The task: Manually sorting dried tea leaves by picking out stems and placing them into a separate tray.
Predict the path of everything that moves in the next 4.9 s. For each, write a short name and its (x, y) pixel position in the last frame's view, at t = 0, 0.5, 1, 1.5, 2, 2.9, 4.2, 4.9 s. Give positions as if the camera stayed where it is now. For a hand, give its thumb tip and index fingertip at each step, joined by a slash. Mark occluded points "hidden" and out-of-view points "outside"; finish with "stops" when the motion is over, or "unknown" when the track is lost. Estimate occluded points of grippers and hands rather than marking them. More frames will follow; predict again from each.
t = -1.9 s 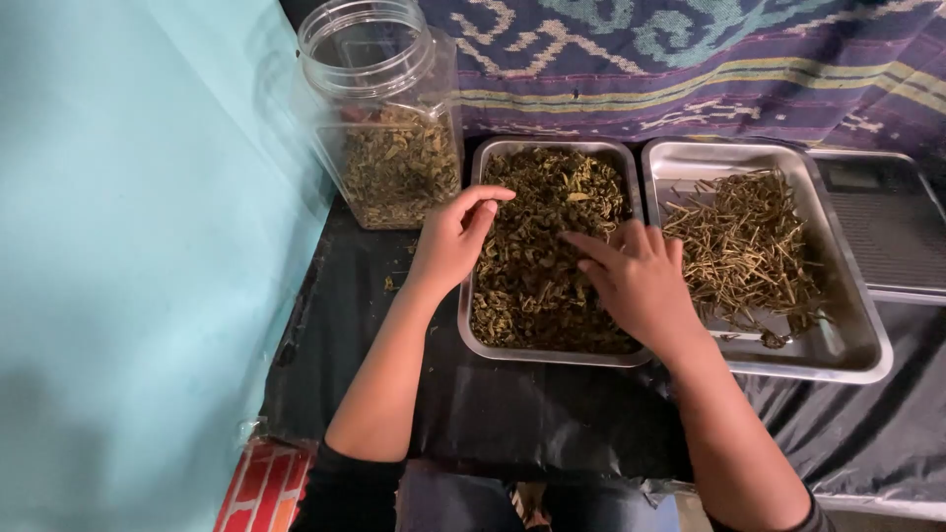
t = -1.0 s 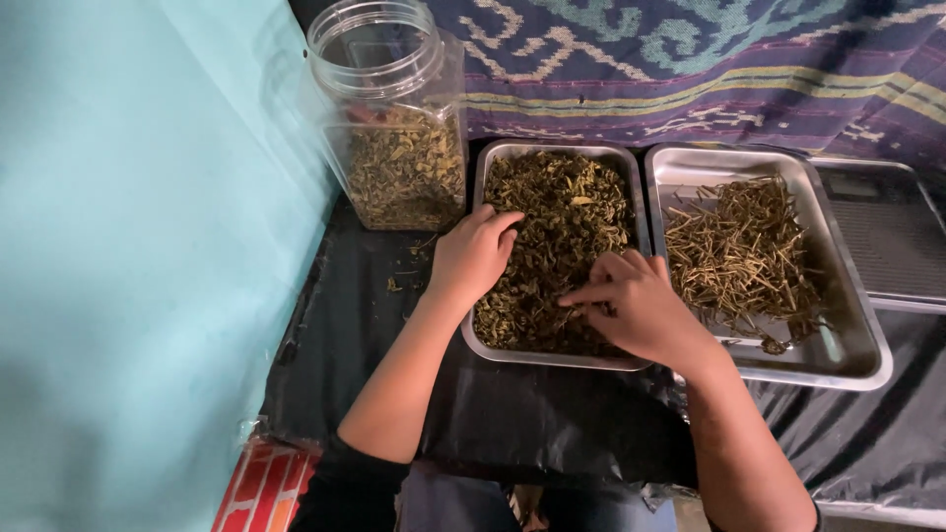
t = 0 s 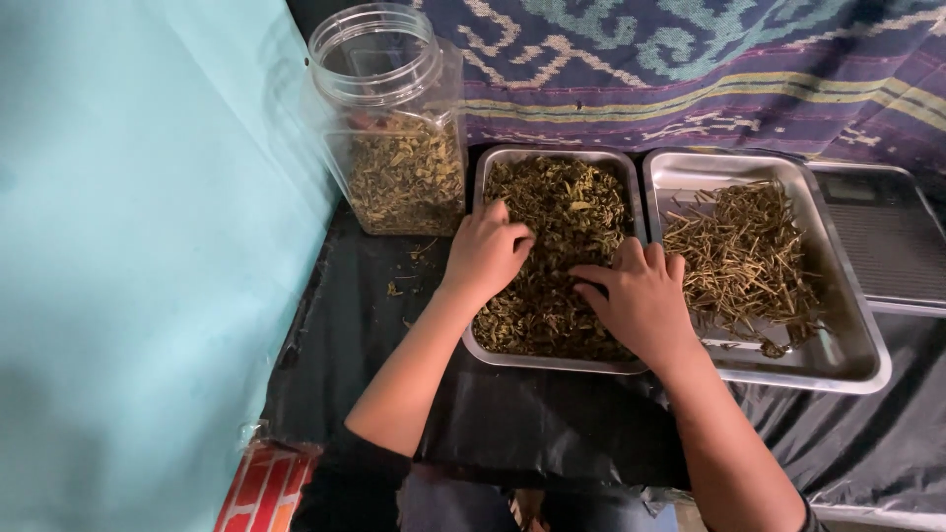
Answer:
small dried tea stem: hidden (549, 247) (563, 261) (699, 217) hidden hidden hidden hidden
left hand: (529, 241)/(525, 243) (547, 239)/(537, 242) (563, 257)/(555, 271) (534, 238)/(542, 238) (540, 256)/(533, 257) (536, 233)/(534, 242) (537, 292)/(523, 298) (525, 270)/(514, 276)
right hand: (580, 287)/(585, 273) (582, 280)/(586, 266) (570, 272)/(568, 254) (707, 214)/(710, 214) (722, 219)/(744, 187) (525, 313)/(530, 293) (579, 260)/(588, 254) (547, 312)/(555, 304)

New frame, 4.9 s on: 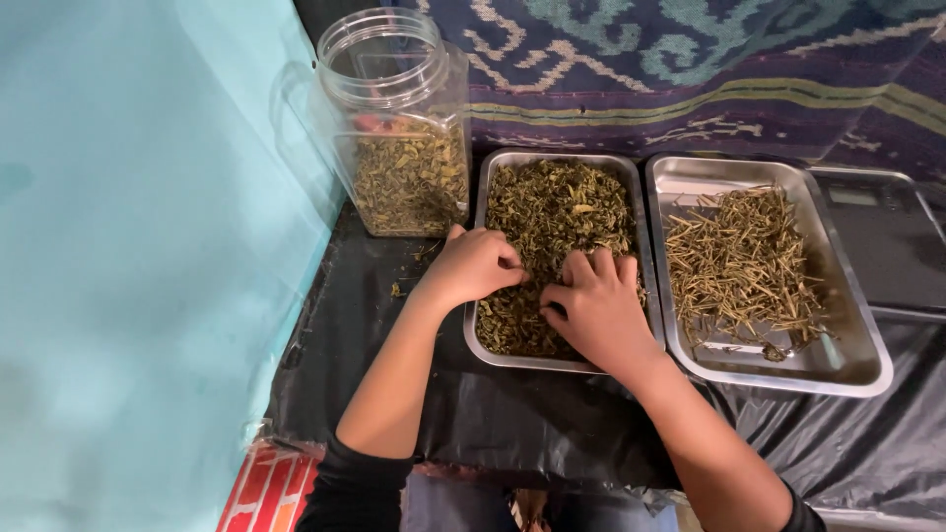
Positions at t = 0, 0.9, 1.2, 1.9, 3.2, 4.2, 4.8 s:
left hand: (528, 271)/(517, 278) (510, 243)/(511, 239) (519, 241)/(520, 235) (529, 235)/(523, 243) (516, 251)/(543, 234) (510, 247)/(510, 253) (516, 249)/(507, 251)
right hand: (549, 313)/(558, 305) (583, 276)/(589, 280) (582, 276)/(587, 279) (581, 278)/(584, 281) (587, 279)/(585, 277) (590, 282)/(588, 279) (570, 279)/(567, 269)

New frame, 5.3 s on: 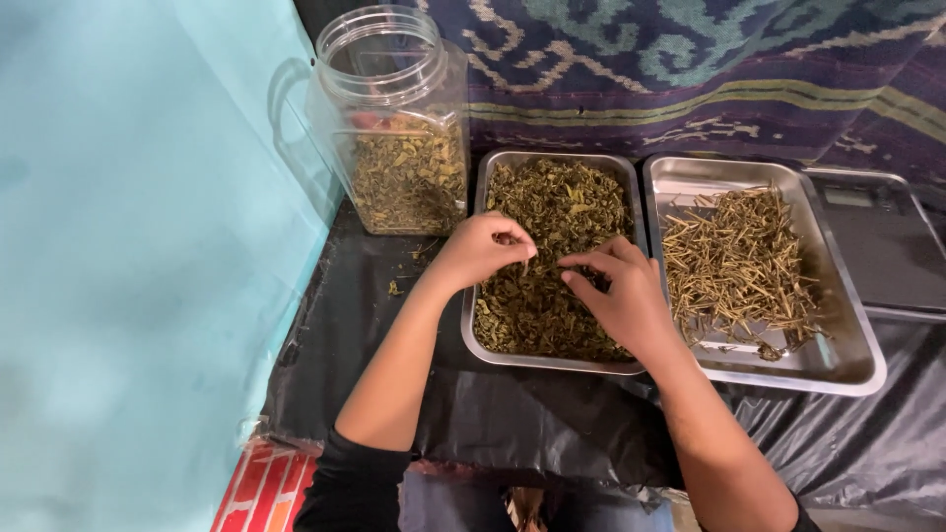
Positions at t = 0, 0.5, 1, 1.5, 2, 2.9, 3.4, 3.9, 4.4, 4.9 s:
thin dried tea stem: (528, 262) (599, 245) hidden hidden hidden hidden hidden hidden hidden hidden
thin dried tea stem: hidden hidden hidden (546, 250) (568, 263) (693, 240) hidden hidden hidden hidden
left hand: (536, 251)/(533, 251) (542, 225)/(545, 211) (491, 244)/(491, 267) (548, 250)/(543, 252) (569, 253)/(569, 255) (500, 220)/(508, 216) (503, 237)/(511, 233) (499, 237)/(510, 233) (524, 254)/(527, 255) (513, 264)/(513, 267)
right hand: (569, 273)/(566, 263) (603, 243)/(608, 248) (728, 231)/(755, 207) (659, 239)/(669, 215) (579, 269)/(576, 263) (707, 236)/(711, 238) (723, 235)/(749, 205) (723, 237)/(739, 205) (702, 239)/(712, 208) (637, 253)/(643, 223)

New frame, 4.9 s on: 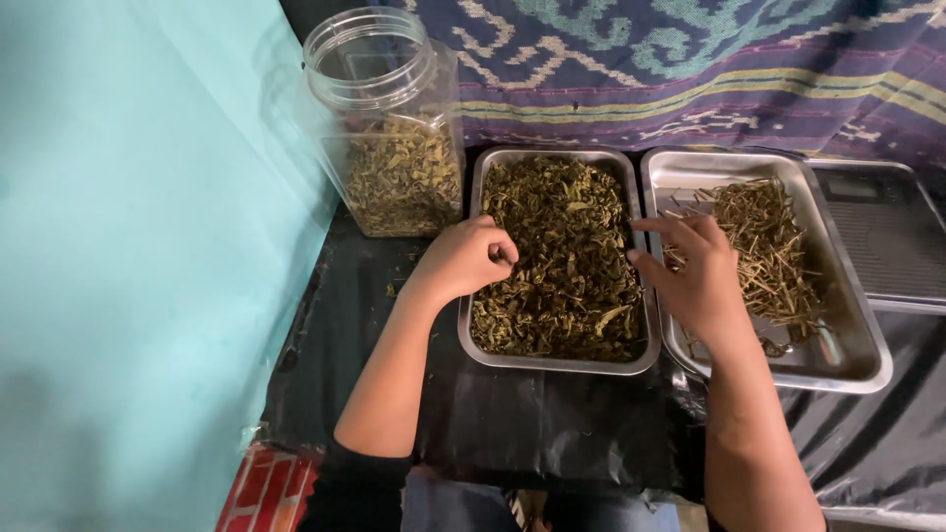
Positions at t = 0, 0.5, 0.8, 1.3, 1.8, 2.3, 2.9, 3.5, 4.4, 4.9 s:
small dried tea stem: hidden hidden hidden hidden (545, 296) (641, 237) hidden hidden hidden hidden
small dried tea stem: hidden hidden hidden hidden hidden hidden hidden (530, 266) (658, 235) hidden
left hand: (508, 266)/(508, 269) (524, 262)/(519, 267) (529, 253)/(527, 253) (542, 251)/(549, 253) (532, 264)/(535, 266) (496, 252)/(510, 250) (510, 274)/(522, 275) (526, 260)/(522, 268) (525, 272)/(534, 275) (542, 293)/(548, 284)
right hand: (634, 251)/(639, 221) (630, 259)/(634, 227) (631, 254)/(633, 225) (606, 267)/(604, 247) (559, 305)/(562, 297) (645, 239)/(643, 242) (702, 239)/(726, 200) (688, 237)/(702, 204) (661, 243)/(671, 236) (632, 282)/(626, 256)

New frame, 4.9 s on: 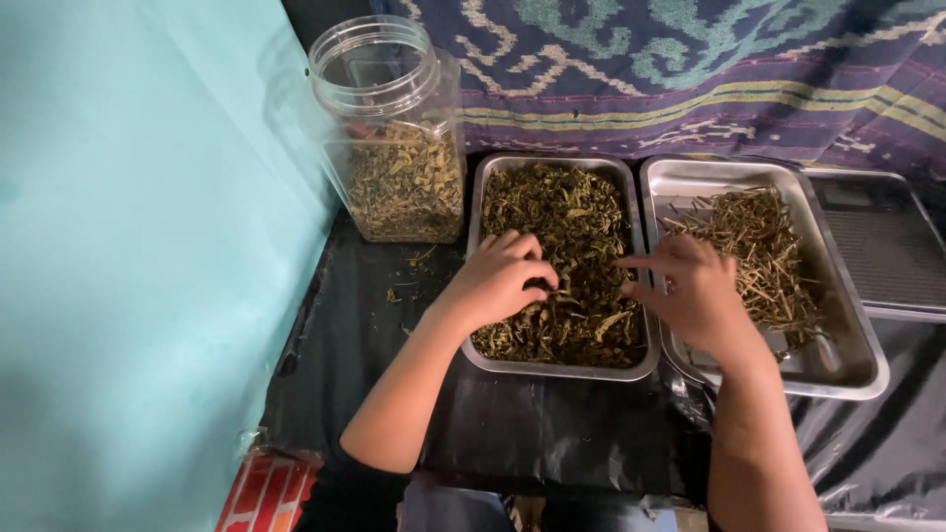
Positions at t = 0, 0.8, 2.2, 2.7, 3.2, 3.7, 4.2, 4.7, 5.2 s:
small dried tea stem: hidden hidden hidden (547, 285) (556, 275) (697, 250) hidden hidden hidden
small dried tea stem: hidden hidden hidden hidden hidden hidden (518, 278) (566, 276) (705, 250)
left hand: (541, 295)/(547, 287) (537, 276)/(538, 284) (533, 280)/(532, 270) (547, 282)/(537, 285) (558, 280)/(546, 255) (499, 267)/(508, 267) (513, 278)/(515, 277) (563, 270)/(564, 266) (520, 333)/(525, 317)
right hand: (630, 286)/(625, 259) (585, 309)/(584, 296) (561, 284)/(564, 279) (572, 278)/(573, 275) (562, 274)/(558, 266) (705, 258)/(699, 244) (690, 262)/(683, 225) (564, 280)/(563, 276) (718, 257)/(710, 243)

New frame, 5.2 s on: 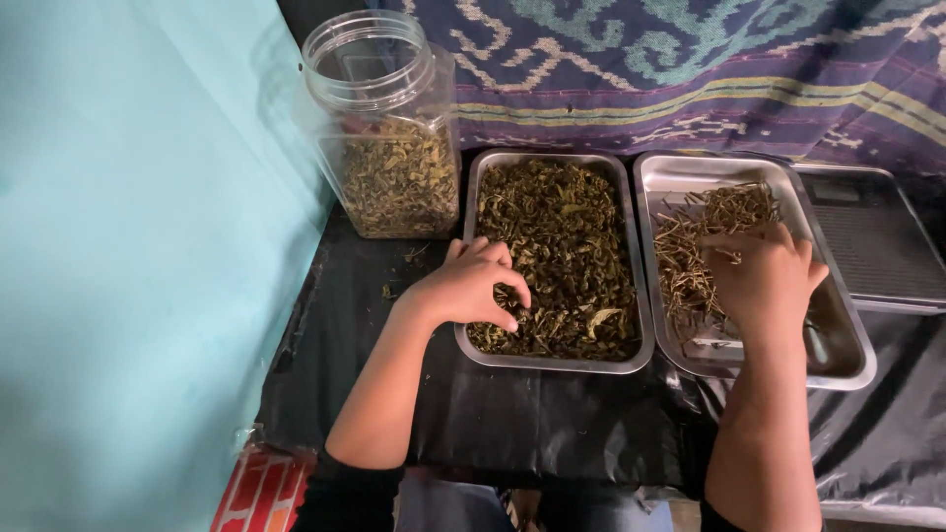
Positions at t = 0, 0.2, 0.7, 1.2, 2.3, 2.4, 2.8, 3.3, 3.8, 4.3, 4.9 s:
left hand: (517, 329)/(522, 313) (525, 300)/(513, 300) (532, 319)/(537, 318) (543, 320)/(539, 318) (536, 278)/(533, 283) (534, 281)/(524, 288) (513, 298)/(514, 311) (522, 292)/(512, 298) (513, 288)/(515, 286) (517, 282)/(505, 284) (504, 233)/(511, 223)
right hand: (712, 253)/(705, 239) (701, 249)/(711, 239) (617, 270)/(618, 262) (612, 266)/(611, 254) (562, 334)/(561, 303) (557, 312)/(560, 287) (566, 267)/(565, 244) (568, 268)/(567, 250) (564, 276)/(577, 277) (569, 272)/(575, 271) (567, 275)/(568, 271)

